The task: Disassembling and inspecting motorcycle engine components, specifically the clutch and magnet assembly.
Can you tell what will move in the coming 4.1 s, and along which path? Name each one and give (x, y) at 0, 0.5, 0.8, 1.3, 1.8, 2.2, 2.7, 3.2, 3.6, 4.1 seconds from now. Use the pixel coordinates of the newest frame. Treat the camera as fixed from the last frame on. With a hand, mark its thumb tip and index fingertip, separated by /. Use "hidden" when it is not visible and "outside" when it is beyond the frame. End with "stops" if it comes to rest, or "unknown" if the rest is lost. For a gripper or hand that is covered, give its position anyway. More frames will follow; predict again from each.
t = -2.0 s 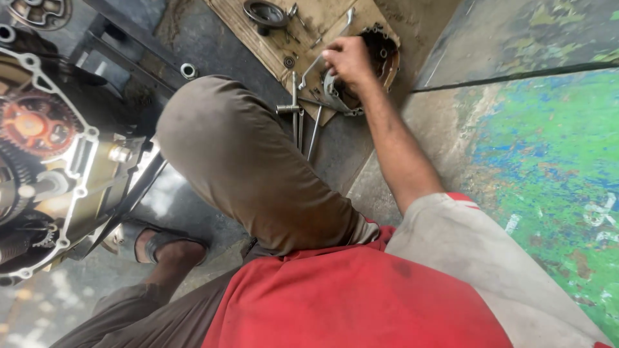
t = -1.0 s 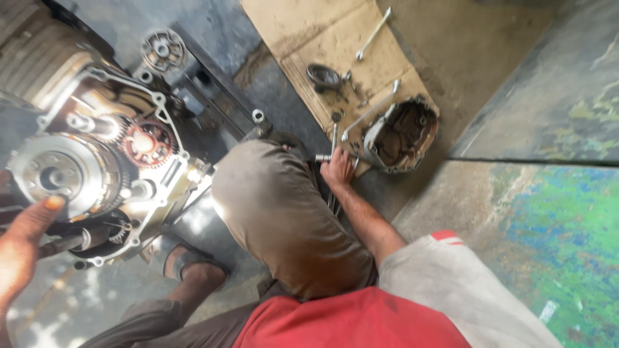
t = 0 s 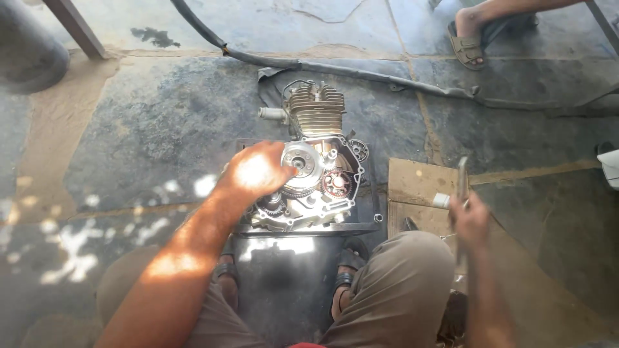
T-handle socket wrench: (461, 205) (297, 133) (281, 148) (283, 152) (282, 144) (285, 148) (281, 154) (285, 153) stops
round silver clutch assembly: (299, 164) (275, 166) (275, 166) (275, 166) (275, 166) (275, 166) (276, 161) (294, 165) (295, 170) (288, 165)
left hand: (294, 168)/(283, 155) (235, 134)/(212, 129) (231, 131)/(212, 122) (238, 142)/(221, 136) (251, 149)/(234, 142) (271, 146)/(265, 136) (297, 158)/(286, 140) (288, 176)/(274, 153) (283, 170)/(276, 151) (273, 199)/(276, 161)
right hand: (449, 201)/(449, 208) (308, 142)/(311, 136) (290, 158)/(294, 151) (290, 167)/(280, 154) (284, 157)/(284, 118) (292, 153)/(291, 123) (323, 174)/(297, 142) (298, 153)/(280, 130) (295, 161)/(292, 136) (287, 156)/(297, 136)

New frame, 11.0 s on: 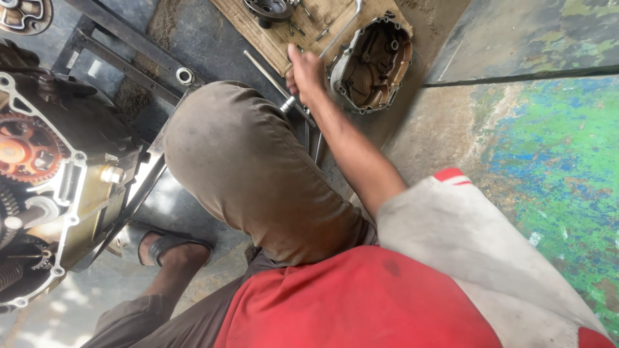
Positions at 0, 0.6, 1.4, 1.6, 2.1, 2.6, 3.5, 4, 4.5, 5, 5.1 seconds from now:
right hand: (291, 51)/(293, 65) (265, 10)/(268, 26) unknown

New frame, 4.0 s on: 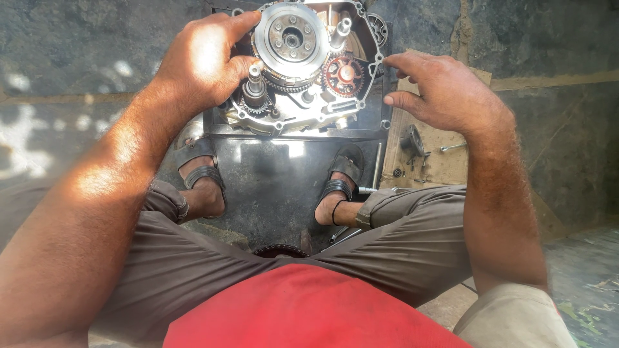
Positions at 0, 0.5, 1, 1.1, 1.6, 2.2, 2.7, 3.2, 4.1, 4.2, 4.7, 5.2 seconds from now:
left hand: (257, 67)/(255, 14) (258, 66)/(254, 15) (255, 66)/(255, 15) (256, 67)/(255, 15) (257, 67)/(255, 16) (258, 67)/(257, 16) (258, 68)/(254, 17) (258, 66)/(255, 16) (258, 64)/(256, 13) (259, 63)/(257, 6) (268, 66)/(299, 16) (267, 72)/(292, 21)

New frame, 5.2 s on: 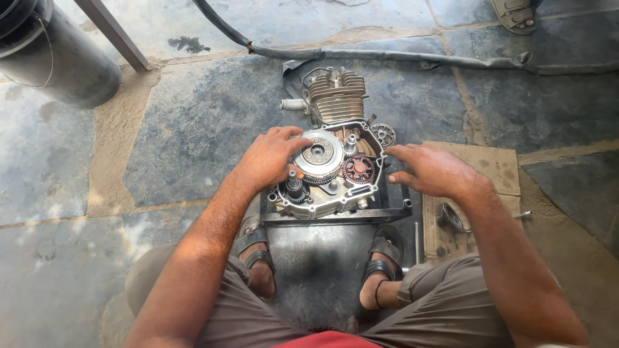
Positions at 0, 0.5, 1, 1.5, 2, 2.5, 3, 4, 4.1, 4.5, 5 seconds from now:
left hand: (298, 175)/(311, 142) (292, 168)/(307, 139) (289, 170)/(302, 140) (286, 170)/(300, 140) (287, 157)/(288, 128) (287, 130)/(282, 114) (287, 132)/(281, 115) (292, 138)/(282, 114) (292, 139)/(282, 114) (295, 140)/(285, 114) (302, 142)/(287, 116)
right hand: (391, 181)/(389, 150) (387, 180)/(385, 150) (383, 180)/(381, 149) (383, 180)/(380, 150) (382, 181)/(380, 150) (327, 201)/(328, 153) (314, 213)/(320, 157) (305, 213)/(320, 155) stops

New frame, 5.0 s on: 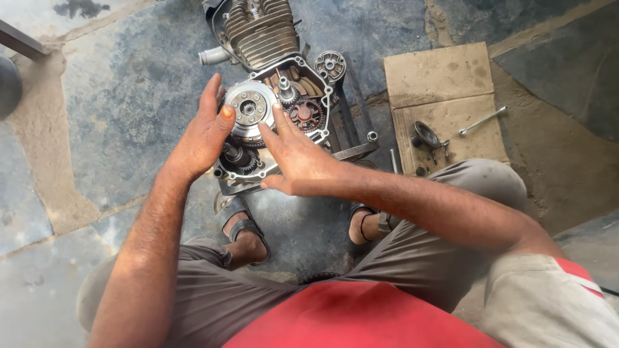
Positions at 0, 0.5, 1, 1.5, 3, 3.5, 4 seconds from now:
round silver clutch assembly: (249, 110) (261, 106) (266, 107) (266, 109) (262, 106) (261, 111) (260, 114)
left hand: (227, 108)/(214, 77) (242, 108)/(216, 74) (257, 111)/(224, 73) (263, 118)/(226, 72) (258, 116)/(221, 71) unknown
right hand: (265, 184)/(265, 118) (261, 212)/(247, 154) (294, 150)/(294, 134) (299, 106)/(287, 81) (287, 99)/(286, 79) (286, 119)/(284, 94) (292, 109)/(286, 81)

